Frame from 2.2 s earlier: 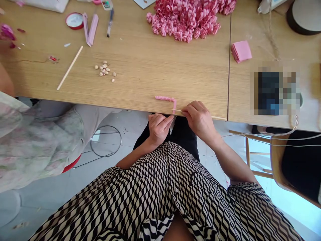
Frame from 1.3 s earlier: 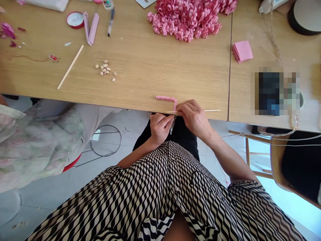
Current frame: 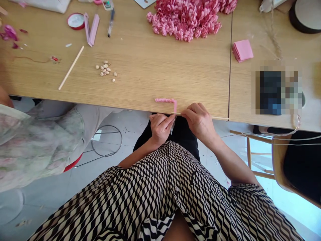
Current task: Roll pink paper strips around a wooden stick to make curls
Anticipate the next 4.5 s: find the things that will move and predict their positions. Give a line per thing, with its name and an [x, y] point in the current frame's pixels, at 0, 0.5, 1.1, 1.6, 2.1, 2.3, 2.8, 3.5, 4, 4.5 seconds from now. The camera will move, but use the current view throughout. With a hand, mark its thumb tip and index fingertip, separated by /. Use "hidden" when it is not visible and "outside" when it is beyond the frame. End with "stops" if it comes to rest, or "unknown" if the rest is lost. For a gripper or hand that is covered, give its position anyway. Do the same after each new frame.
thin wooden stick: [201, 116] [201, 116] [199, 117] [200, 118] [199, 117] [200, 117] [200, 112] [201, 109] stops
left hand: [174, 118]/[176, 115] [172, 117]/[176, 113] [175, 118]/[177, 111] [176, 117]/[177, 108] [172, 114]/[174, 107] [176, 115]/[179, 107] [182, 116]/[179, 103] [181, 112]/[179, 102] stops
right hand: [186, 112]/[183, 117] [186, 113]/[183, 117] [185, 114]/[182, 116] [185, 114]/[180, 114] [186, 112]/[182, 114] [185, 112]/[181, 114] [188, 108]/[185, 109] [187, 105]/[184, 108] [188, 104]/[184, 108] [189, 102]/[185, 105]

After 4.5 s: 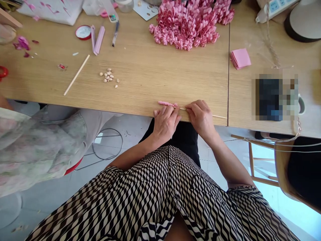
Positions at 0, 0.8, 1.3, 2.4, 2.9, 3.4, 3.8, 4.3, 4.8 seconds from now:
pink paper strip: [170, 104] [169, 105] [169, 105] [174, 107] [175, 109] [177, 108] [175, 107] [170, 107] [166, 106]
thin wooden stick: [201, 112] [201, 113] [201, 114] [200, 111] [208, 112] [208, 116] [205, 114] [200, 115] [192, 121]
left hand: [181, 116]/[179, 107] [180, 117]/[179, 107] [180, 116]/[179, 107] [175, 107]/[176, 105] [178, 107]/[177, 107] [178, 106]/[177, 105] [176, 105]/[177, 103] [168, 112]/[169, 111] [161, 121]/[163, 119]
right hand: [188, 108]/[184, 110] [191, 107]/[186, 107] [191, 107]/[186, 107] [186, 108]/[183, 110] [192, 109]/[189, 111] [194, 112]/[191, 115] [191, 113]/[188, 116] [186, 114]/[184, 118] [180, 121]/[175, 124]

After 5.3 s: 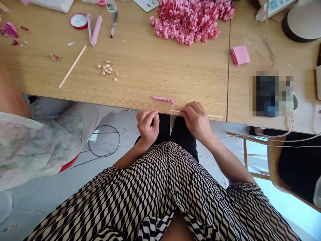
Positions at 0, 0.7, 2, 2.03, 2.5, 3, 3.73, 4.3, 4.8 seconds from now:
left hand: [158, 115]/[160, 112] [169, 119]/[172, 113] [176, 119]/[173, 107] [175, 119]/[173, 106] [174, 118]/[173, 106] [173, 119]/[173, 106] [176, 116]/[175, 104] stops
right hand: [183, 111]/[179, 114] [183, 112]/[180, 116] [186, 108]/[182, 110] [186, 108]/[182, 110] [185, 109]/[181, 111] [183, 109]/[180, 114] [184, 108]/[180, 109] [185, 107]/[182, 108] [187, 108]/[183, 108]

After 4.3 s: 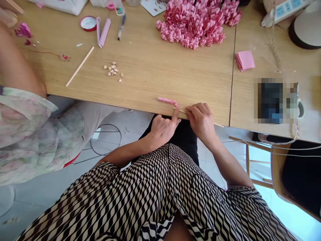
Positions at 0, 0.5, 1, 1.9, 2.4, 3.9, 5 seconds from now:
pink paper strip: [170, 101] [170, 101] [170, 100] [170, 100] [168, 100] [176, 72] [185, 50]
thin wooden stick: [199, 117] [202, 116] [203, 114] [202, 115] [201, 116] [214, 97] [196, 69]
left hand: [180, 118]/[178, 105] [179, 116]/[177, 105] [179, 115]/[177, 104] [179, 114]/[178, 104] [174, 109]/[175, 101] [177, 72]/[176, 73] [185, 50]/[185, 49]
right hand: [188, 110]/[184, 110] [190, 110]/[186, 110] [190, 110]/[186, 111] [190, 111]/[185, 111] [187, 109]/[185, 112] [189, 71]/[185, 80] [189, 45]/[188, 46]

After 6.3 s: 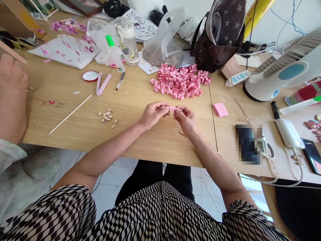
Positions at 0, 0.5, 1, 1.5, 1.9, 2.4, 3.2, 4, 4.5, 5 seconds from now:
pink paper strip: [173, 108] [170, 111] [170, 108] [170, 110] [171, 112] [170, 115] [169, 120] [171, 115] stops
left hand: [171, 109]/[171, 107] [172, 110]/[172, 111] [169, 106]/[170, 108] [172, 111]/[170, 109] [172, 112]/[172, 112] [171, 112]/[170, 113] [171, 118]/[171, 118] [173, 115]/[172, 115] stops
right hand: [175, 109]/[177, 108] [172, 111]/[173, 108] [174, 108]/[174, 111] [171, 110]/[172, 107] [172, 111]/[172, 113] [172, 112]/[171, 113] [169, 117]/[170, 117] [173, 113]/[172, 115] [175, 110]/[172, 112] [172, 113]/[171, 115]

